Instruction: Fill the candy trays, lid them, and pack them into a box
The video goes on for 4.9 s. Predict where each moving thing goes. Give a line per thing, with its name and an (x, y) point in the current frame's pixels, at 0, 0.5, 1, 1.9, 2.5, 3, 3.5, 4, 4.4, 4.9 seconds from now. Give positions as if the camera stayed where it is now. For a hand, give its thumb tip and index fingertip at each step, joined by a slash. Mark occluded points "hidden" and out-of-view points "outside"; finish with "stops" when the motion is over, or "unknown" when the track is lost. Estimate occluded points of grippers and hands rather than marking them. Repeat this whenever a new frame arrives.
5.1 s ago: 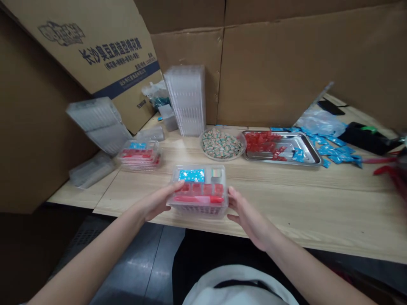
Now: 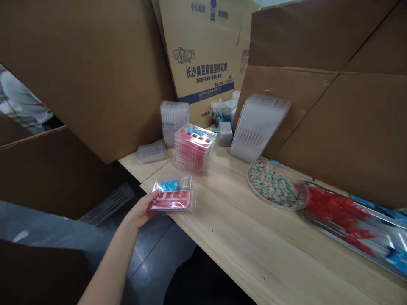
short stack of filled candy trays: (173, 195) (178, 225) (164, 222) (114, 199) (151, 147) (194, 123) (195, 124) (186, 123) (146, 131) (124, 148)
lidded clear candy tray: hidden hidden hidden hidden (184, 169) (207, 135) (194, 125) (195, 135) (214, 135) (201, 135)
left hand: (161, 191)/(162, 194) (165, 223)/(166, 224) (147, 217)/(151, 217) (93, 170)/(119, 182) (146, 134)/(155, 143) (189, 114)/(189, 123) (188, 118)/(188, 123) (179, 111)/(180, 119) (138, 122)/(142, 126) (112, 141)/(119, 143)

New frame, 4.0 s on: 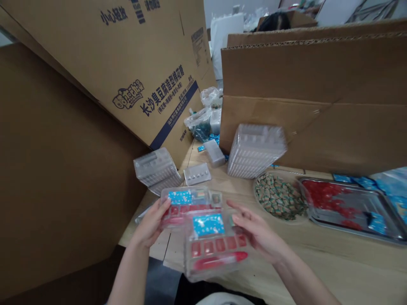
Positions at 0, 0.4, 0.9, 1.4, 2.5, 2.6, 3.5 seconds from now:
short stack of filled candy trays: (188, 206) (144, 232) (132, 272) (127, 296) outside outside hidden
lidded clear candy tray: (216, 244) (223, 204) (207, 201) (205, 201) hidden hidden hidden
left hand: (174, 200)/(176, 197) (129, 234)/(133, 226) (113, 279)/(119, 265) outside/(114, 289) outside outside unknown
right hand: (233, 216)/(228, 203) (235, 196)/(234, 192) (218, 192)/(220, 191) (214, 192)/(217, 185) outside outside unknown

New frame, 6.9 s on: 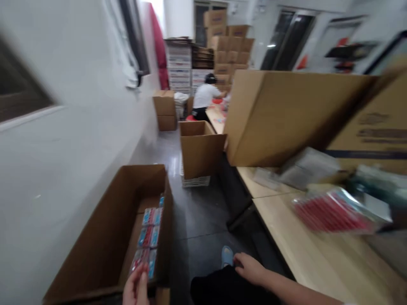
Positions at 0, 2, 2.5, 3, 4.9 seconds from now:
tall stack of filled candy trays: (337, 212) hidden (392, 225) (374, 218) (342, 235)

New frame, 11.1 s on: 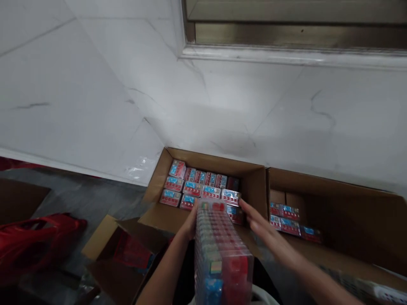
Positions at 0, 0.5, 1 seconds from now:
tall stack of filled candy trays: (220, 252) (220, 266) (217, 265)
left hand: (199, 200)/(217, 208) (198, 205)/(216, 210) (192, 207)/(211, 211)
right hand: (245, 222)/(238, 202) (209, 228)/(207, 219) unknown

